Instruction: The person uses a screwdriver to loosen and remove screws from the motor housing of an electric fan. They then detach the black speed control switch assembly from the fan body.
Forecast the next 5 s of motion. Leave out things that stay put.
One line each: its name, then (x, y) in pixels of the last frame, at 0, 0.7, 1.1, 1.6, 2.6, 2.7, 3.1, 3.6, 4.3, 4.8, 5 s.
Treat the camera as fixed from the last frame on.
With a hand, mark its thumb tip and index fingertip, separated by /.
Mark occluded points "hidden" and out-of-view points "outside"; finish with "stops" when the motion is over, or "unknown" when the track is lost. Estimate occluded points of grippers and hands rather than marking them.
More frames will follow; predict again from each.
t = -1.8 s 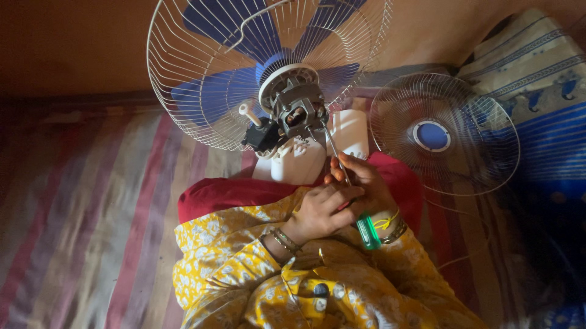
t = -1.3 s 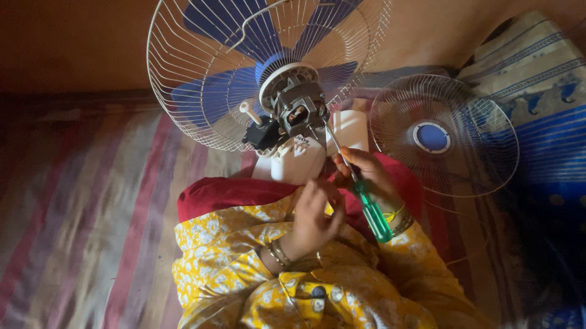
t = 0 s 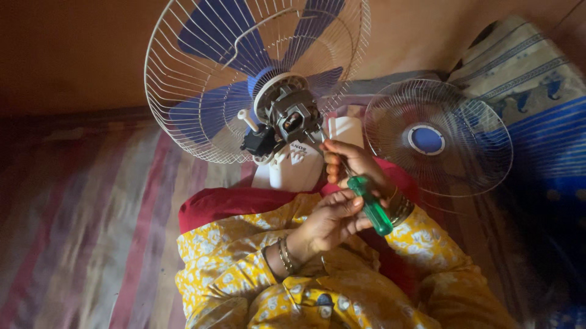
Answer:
green-handled screwdriver: (354, 182) (341, 191) (343, 187) (379, 164) (380, 184) (375, 187) (352, 185) (335, 201) (350, 186) (348, 181) (348, 175)
left hand: (355, 201)/(369, 194) (349, 199)/(359, 211) (351, 195)/(362, 208) (322, 182)/(323, 180) (315, 131)/(304, 131) (315, 134)/(303, 128) (328, 175)/(332, 170) (329, 155)/(343, 157) (317, 142)/(327, 131) (309, 137)/(320, 130) (309, 138)/(318, 127)
right hand: (328, 140)/(323, 149) (330, 140)/(326, 145) (349, 147)/(335, 153) (369, 160)/(377, 142) (359, 168)/(374, 173) (357, 169)/(371, 174) (342, 187)/(337, 181) (337, 201)/(330, 196) (353, 214)/(354, 184) (357, 209)/(356, 181) (360, 204)/(357, 179)

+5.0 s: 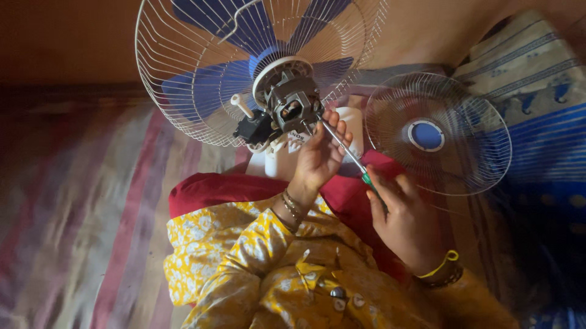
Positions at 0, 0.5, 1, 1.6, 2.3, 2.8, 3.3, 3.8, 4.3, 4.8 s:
green-handled screwdriver: (357, 164) (370, 171) (365, 173) (359, 172) (346, 164) (348, 168) (353, 171) (360, 167) (357, 163) (354, 164)
left hand: (318, 124)/(329, 114) (310, 124)/(336, 114) (345, 156)/(359, 150) (339, 146)/(345, 152) (332, 147)/(337, 145) (336, 155)/(345, 149) (342, 167)/(351, 155) (351, 168)/(356, 150) (344, 159)/(355, 148) (346, 156)/(350, 151)
right hand: (369, 194)/(368, 168) (389, 184)/(376, 172) (391, 184)/(379, 190) (383, 228)/(376, 212) (361, 204)/(368, 197) (353, 208)/(379, 193) (347, 206)/(379, 190) (355, 197)/(390, 188) (349, 198)/(385, 187) (352, 197)/(380, 188)

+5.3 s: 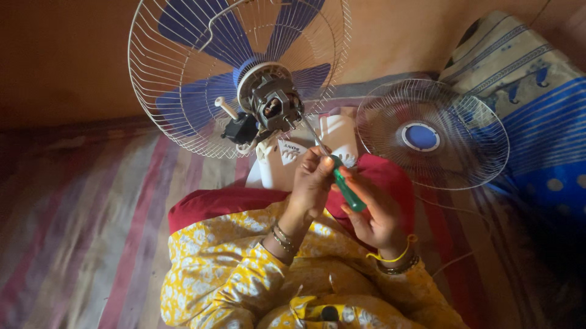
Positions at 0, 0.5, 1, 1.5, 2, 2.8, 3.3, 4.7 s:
left hand: (329, 157)/(330, 149) (331, 161)/(330, 144) (335, 168)/(334, 143) (335, 157)/(330, 151) (334, 162)/(335, 153) (335, 160)/(334, 147) (328, 158)/(331, 156) (324, 151)/(329, 145)
right hand: (342, 204)/(347, 178) (339, 207)/(357, 179) (352, 196)/(368, 175) (340, 207)/(351, 184) (349, 201)/(370, 171) (342, 200)/(367, 175) (363, 179)/(357, 162) (356, 173)/(338, 176)

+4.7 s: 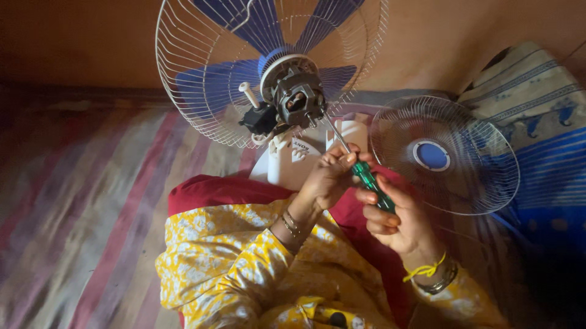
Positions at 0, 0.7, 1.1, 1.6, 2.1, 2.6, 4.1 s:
green-handled screwdriver: (358, 164) (370, 156) (360, 164) (368, 170) (357, 169) (363, 166) (361, 165)
left hand: (352, 153)/(357, 147) (352, 152)/(364, 146) (360, 158)/(362, 156) (374, 177)/(378, 152) (366, 187)/(370, 166) (386, 174)/(384, 163) (385, 176)/(375, 168)
right hand: (384, 178)/(365, 179) (386, 181)/(379, 174) (370, 200)/(366, 194) (397, 177)/(384, 176) (369, 219)/(361, 200) (372, 202)/(392, 185) (374, 197)/(385, 186)

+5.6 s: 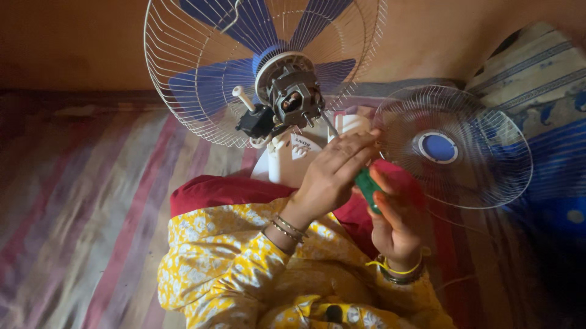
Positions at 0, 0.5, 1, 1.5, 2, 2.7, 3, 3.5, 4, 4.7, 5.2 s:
green-handled screwdriver: (353, 164) (353, 166) (350, 166) (353, 166) (367, 165) (371, 163) (371, 159) (367, 164) (365, 159) (358, 167) (354, 167)
left hand: (361, 175)/(372, 149) (357, 181)/(361, 162) (355, 177)/(363, 159) (361, 174)/(368, 159) (367, 177)/(379, 161) (374, 179)/(380, 163) (372, 176)/(381, 157) (366, 177)/(382, 162) (376, 174)/(383, 153) (379, 184)/(373, 177) (369, 180)/(368, 169)
right hand: (369, 209)/(374, 194) (360, 212)/(371, 191) (365, 209)/(367, 199) (367, 198)/(374, 190) (385, 195)/(410, 181) (388, 187)/(397, 175) (389, 188)/(400, 170) (382, 186)/(388, 186) (376, 189)/(391, 177) (365, 200)/(382, 187) (365, 191)/(373, 185)

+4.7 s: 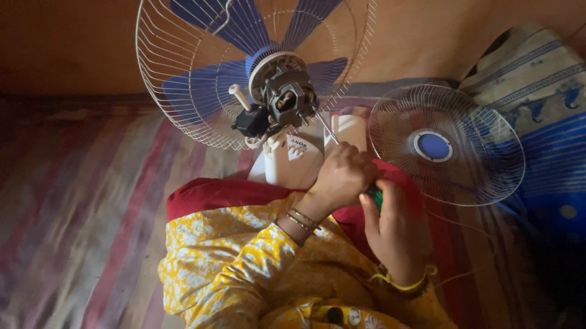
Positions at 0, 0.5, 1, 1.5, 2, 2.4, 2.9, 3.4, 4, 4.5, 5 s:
green-handled screwdriver: (353, 164) (350, 164) (358, 166) (347, 169) (355, 163) (357, 163) (353, 164) (349, 169) (343, 172) (338, 182) (346, 183)
left hand: (375, 181)/(369, 174) (365, 177)/(364, 165) (376, 178)/(367, 171) (369, 178)/(364, 171) (379, 174)/(376, 163) (378, 177)/(378, 165) (372, 182)/(375, 170) (372, 191)/(365, 183) (363, 174)/(352, 165) (277, 135)/(288, 140) (292, 122)/(300, 131)
right hand: (362, 196)/(378, 183) (361, 187)/(369, 182) (375, 203)/(390, 188) (357, 208)/(378, 188) (369, 193)/(382, 191) (376, 188)/(384, 185) (368, 200)/(379, 185) (373, 196)/(372, 198) (356, 205)/(368, 193) (336, 220)/(337, 201) (346, 223)/(341, 219)

